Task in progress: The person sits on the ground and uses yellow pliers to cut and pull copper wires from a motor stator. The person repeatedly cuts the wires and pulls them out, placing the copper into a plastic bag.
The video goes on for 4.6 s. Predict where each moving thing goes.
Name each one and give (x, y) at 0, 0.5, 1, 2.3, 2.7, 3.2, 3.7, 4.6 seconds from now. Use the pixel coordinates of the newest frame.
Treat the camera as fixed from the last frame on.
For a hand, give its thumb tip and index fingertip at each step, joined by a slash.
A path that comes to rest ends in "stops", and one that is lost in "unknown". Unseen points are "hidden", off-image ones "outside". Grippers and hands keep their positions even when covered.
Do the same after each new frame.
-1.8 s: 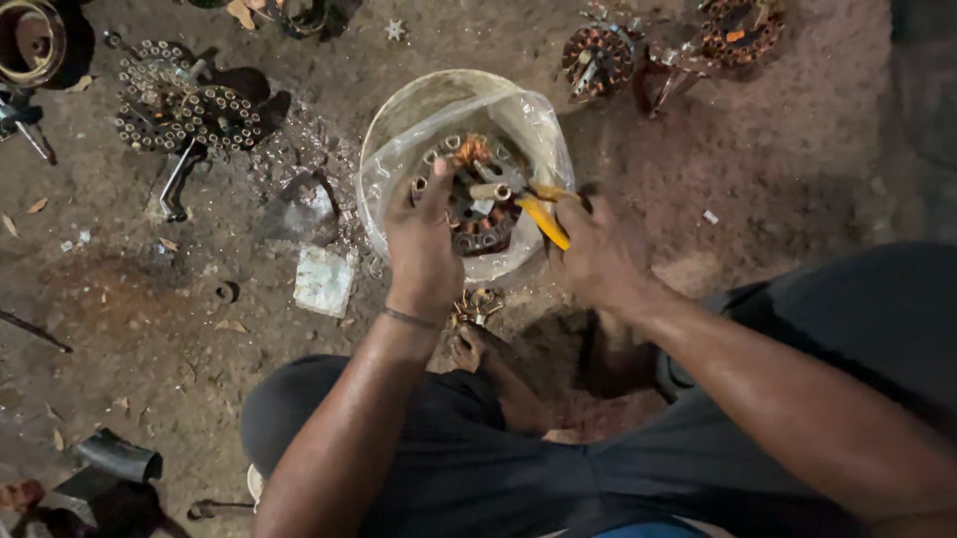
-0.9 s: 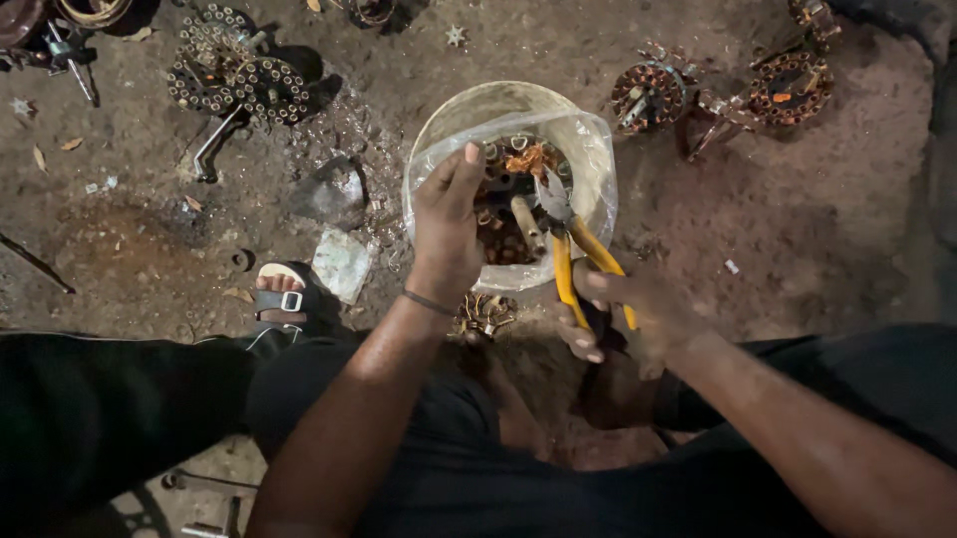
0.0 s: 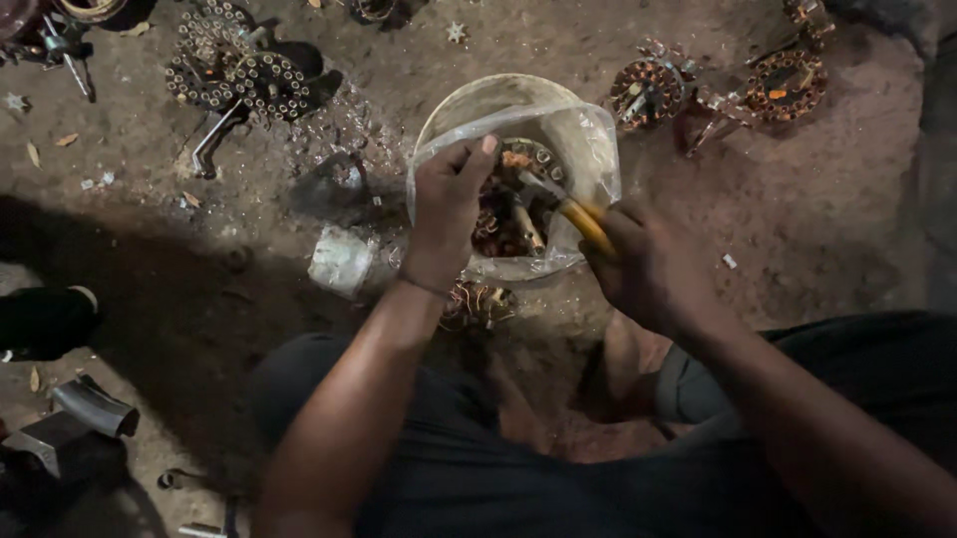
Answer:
yellow-handled pliers: (574, 212) (572, 238) (565, 243) (568, 227) (554, 230) (556, 221) (571, 220) (545, 240)
motor stator with shaft: (508, 191) (505, 179) (509, 180) (472, 176) (491, 176) (501, 178) (474, 179) (470, 173)
left hand: (494, 140)/(501, 159) (476, 136)/(486, 139) (505, 155)/(499, 141) (433, 127)/(439, 161) (450, 138)/(455, 155) (455, 137)/(464, 161) (428, 134)/(441, 163) (416, 130)/(422, 152)
right hand: (588, 254)/(592, 224) (602, 263)/(572, 248) (567, 277)/(546, 281) (591, 273)/(565, 258) (589, 260)/(553, 253) (559, 264)/(566, 235) (563, 259)/(576, 261) (586, 288)/(545, 268)

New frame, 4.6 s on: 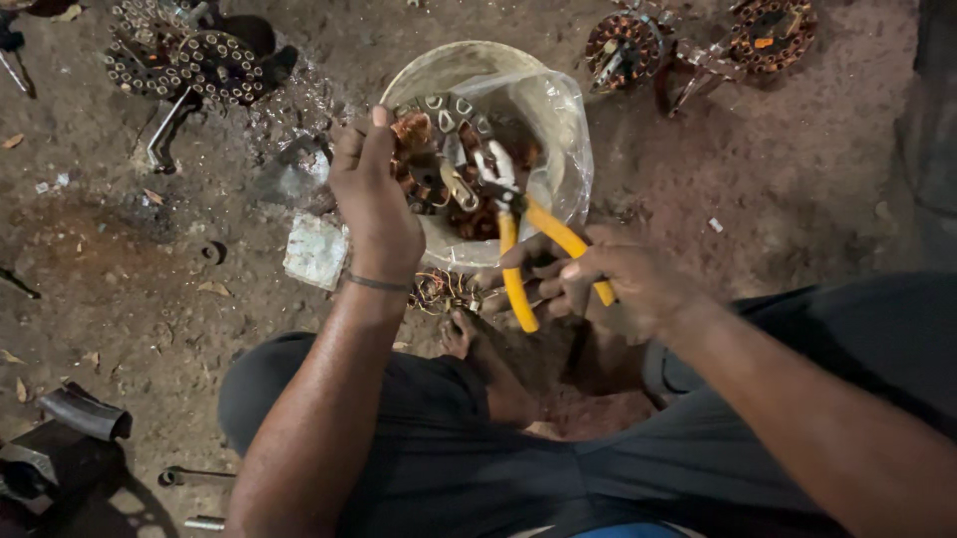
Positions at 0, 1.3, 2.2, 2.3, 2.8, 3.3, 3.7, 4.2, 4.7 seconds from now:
yellow-handled pliers: (525, 224) (544, 190) (555, 223) (548, 221) (544, 190) (512, 291) (555, 194) (550, 216) (564, 188)
motor stator with shaft: (441, 157) (476, 170) (482, 155) (484, 157) (471, 141) (492, 198) (425, 146) (425, 134) (442, 132)
left hand: (379, 112)/(387, 136) (436, 115)/(454, 136) (492, 150)/(465, 139) (494, 140)/(468, 141) (441, 103)/(445, 116) (466, 122)/(498, 129) (359, 97)/(398, 99) (366, 99)/(386, 99) (404, 104)/(415, 101)
right hand: (570, 273)/(527, 254) (559, 224)/(557, 197) (578, 238)/(558, 261) (554, 253)/(549, 272) (547, 220)/(546, 179) (544, 325)/(522, 326) (565, 245)/(555, 253) (574, 259)/(570, 231) (603, 227)/(582, 176)

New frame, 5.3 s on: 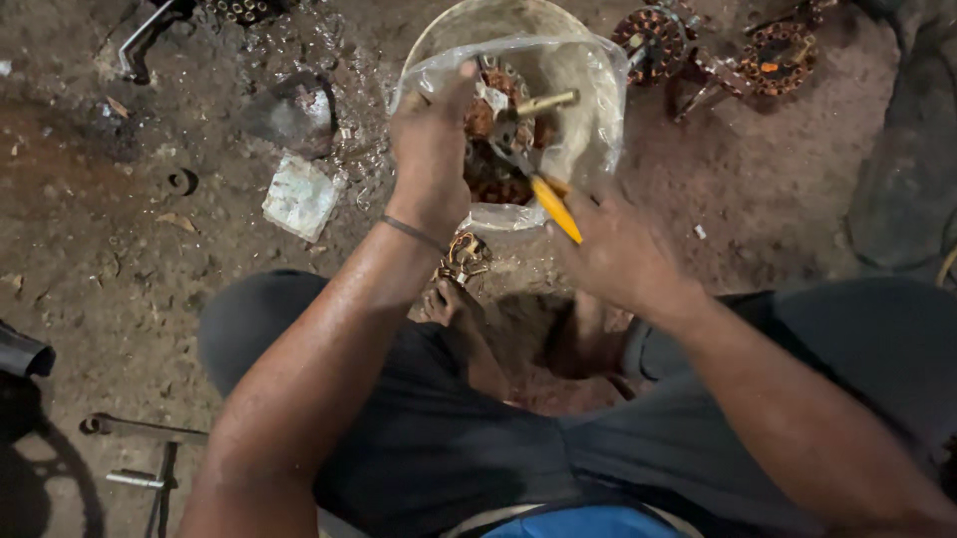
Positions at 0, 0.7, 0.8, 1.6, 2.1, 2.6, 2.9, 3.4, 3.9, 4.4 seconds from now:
yellow-handled pliers: (544, 194) (537, 223) (554, 216) (573, 171) (547, 194) (563, 195) (590, 181) (562, 179) (551, 188) (592, 179)
motor stator with shaft: (490, 117) (466, 90) (448, 68) (516, 118) (513, 123) (476, 88) (479, 93) (504, 132) (512, 98) (464, 79)
left hand: (470, 73)/(471, 74) (409, 36)/(422, 67) (389, 26)/(400, 51) (479, 87)/(489, 93) (501, 72)/(497, 85) (424, 41)/(441, 53) (456, 52)/(450, 54) (494, 81)/(498, 74) (452, 64)/(486, 76) (413, 33)/(427, 55)
right hand: (558, 233)/(569, 202) (544, 269)/(541, 273) (555, 263)/(555, 263) (587, 220)/(592, 170) (554, 235)/(554, 242) (577, 240)/(580, 229) (625, 234)/(613, 183) (583, 227)/(582, 186) (556, 228)/(553, 224) (607, 227)/(608, 186)

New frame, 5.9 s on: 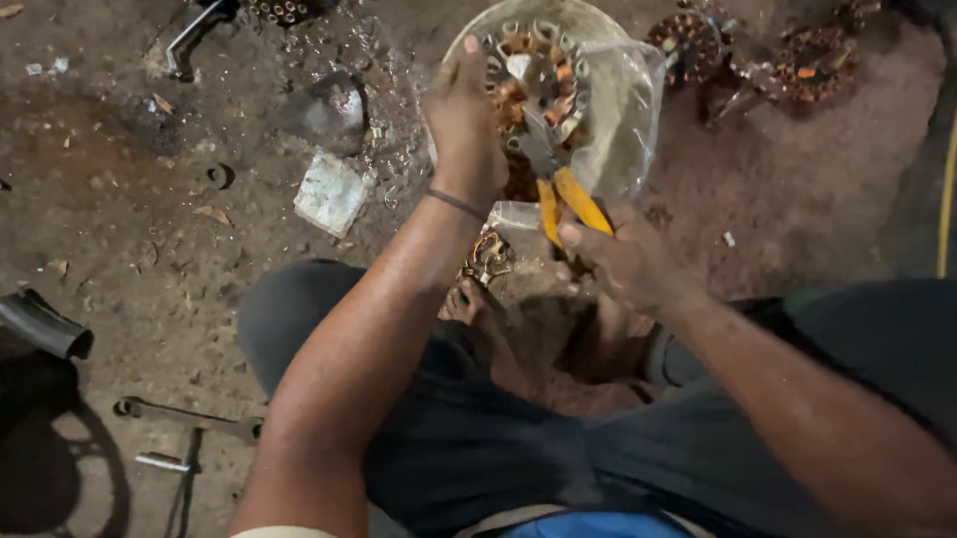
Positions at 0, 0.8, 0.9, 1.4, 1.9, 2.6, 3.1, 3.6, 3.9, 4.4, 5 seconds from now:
yellow-handled pliers: (556, 179) (596, 176) (594, 176) (589, 197) (633, 160) (575, 186) (567, 214) (564, 231) (591, 178) (627, 168) (639, 152)
motor stator with shaft: (526, 85) (542, 126) (541, 130) (540, 125) (515, 79) (513, 139) (512, 160) (527, 138) (524, 94) (490, 79) (521, 99)
left hand: (464, 42)/(484, 55) (527, 64)/(516, 99) (531, 68)/(518, 95) (530, 50)/(520, 67) (460, 28)/(471, 65) (532, 84)/(515, 84) (534, 106)/(521, 111) (534, 65)/(526, 63) (491, 32)/(501, 48) (442, 17)/(448, 48) (481, 28)/(491, 51)
right hand: (566, 232)/(554, 228) (637, 225)/(617, 176) (636, 218)/(617, 175) (596, 237)/(594, 214) (618, 206)/(617, 206) (612, 225)/(600, 181) (575, 249)/(588, 201) (564, 255)/(552, 243) (606, 215)/(571, 235) (616, 214)/(615, 216) (629, 191)/(640, 166)

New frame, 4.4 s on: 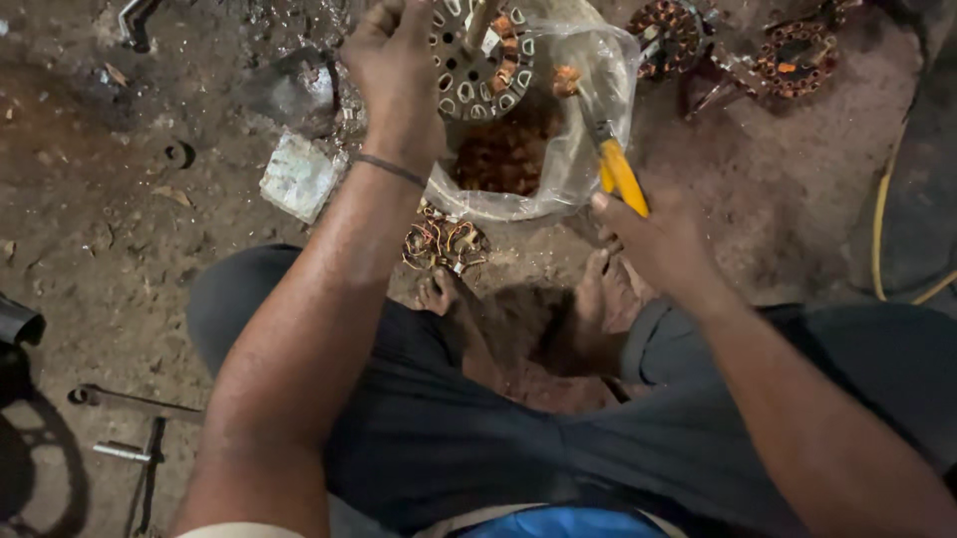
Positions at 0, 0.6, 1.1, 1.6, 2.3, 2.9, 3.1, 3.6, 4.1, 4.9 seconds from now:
yellow-handled pliers: (613, 155) (625, 140) (716, 56) (599, 84) (617, 87) (643, 83) (637, 107) (581, 147) (567, 149) (563, 188)
motor stator with shaft: (474, 57) (506, 80) (521, 103) (524, 87) (540, 91) (494, 89) (475, 83) (493, 92) (503, 91) (549, 86)
left hand: outside/(429, 22) (465, 2)/(476, 27) (526, 58)/(506, 44) (526, 63)/(510, 46) (559, 101)/(542, 67) (483, 48)/(487, 64) (441, 43)/(447, 32) (450, 46)/(467, 37) (488, 50)/(491, 71) (534, 34)/(544, 47)
right hand: (601, 203)/(600, 205) (614, 180)/(627, 154) (691, 123)/(692, 108) (591, 116)/(604, 119) (608, 122)/(595, 127) (624, 133)/(624, 135) (607, 147)/(615, 164) (600, 202)/(598, 146) (598, 205)/(597, 150) (565, 235)/(570, 242)

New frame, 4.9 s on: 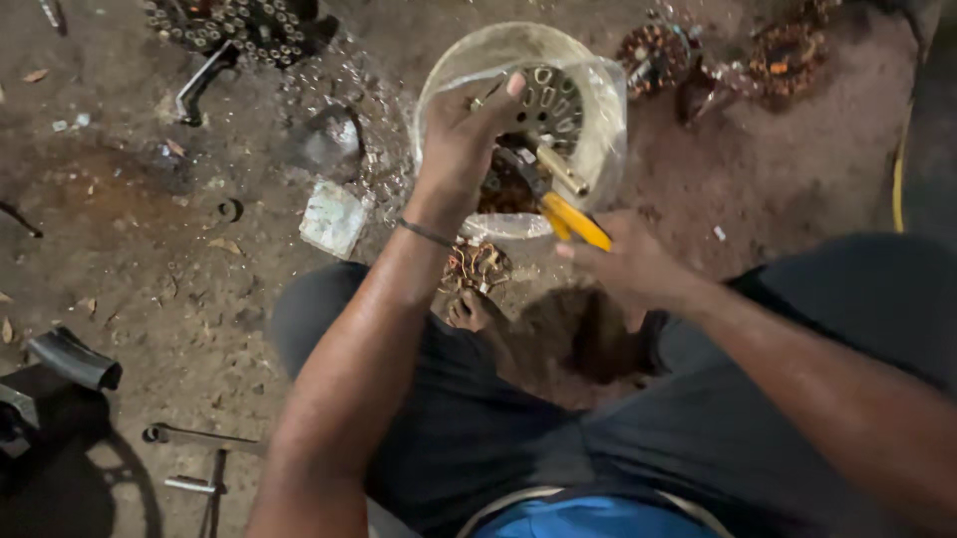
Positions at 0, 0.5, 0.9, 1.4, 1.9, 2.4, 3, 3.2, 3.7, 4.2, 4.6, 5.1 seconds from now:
yellow-handled pliers: (558, 209) (592, 176) (600, 176) (561, 180) (568, 204) (558, 177) (600, 187) (604, 177) (569, 198) (572, 203) (567, 222) (583, 189)
motor stator with shaft: (532, 123) (457, 93) (456, 102) (494, 142) (505, 141) (517, 100) (461, 115) (475, 129) (500, 158) (505, 167) (507, 161) (490, 100)
left hand: (514, 82)/(525, 90) (395, 76)/(431, 59) (418, 94)/(430, 94) (485, 107)/(487, 119) (507, 95)/(501, 120) (456, 81)/(485, 80) (428, 91)/(438, 101) (452, 105)/(462, 121) (504, 119)/(492, 135) (521, 126)/(503, 152) (515, 119)/(502, 135) (439, 86)/(466, 81)
right hand: (563, 252)/(569, 258) (587, 218)/(595, 223) (609, 225)/(610, 177) (594, 224)/(577, 177) (574, 242)/(576, 211) (569, 232)/(572, 237) (610, 229)/(608, 184) (615, 231)/(610, 179) (594, 239)/(585, 193) (585, 247)/(577, 207) (578, 259)/(580, 216) (589, 238)/(588, 240)

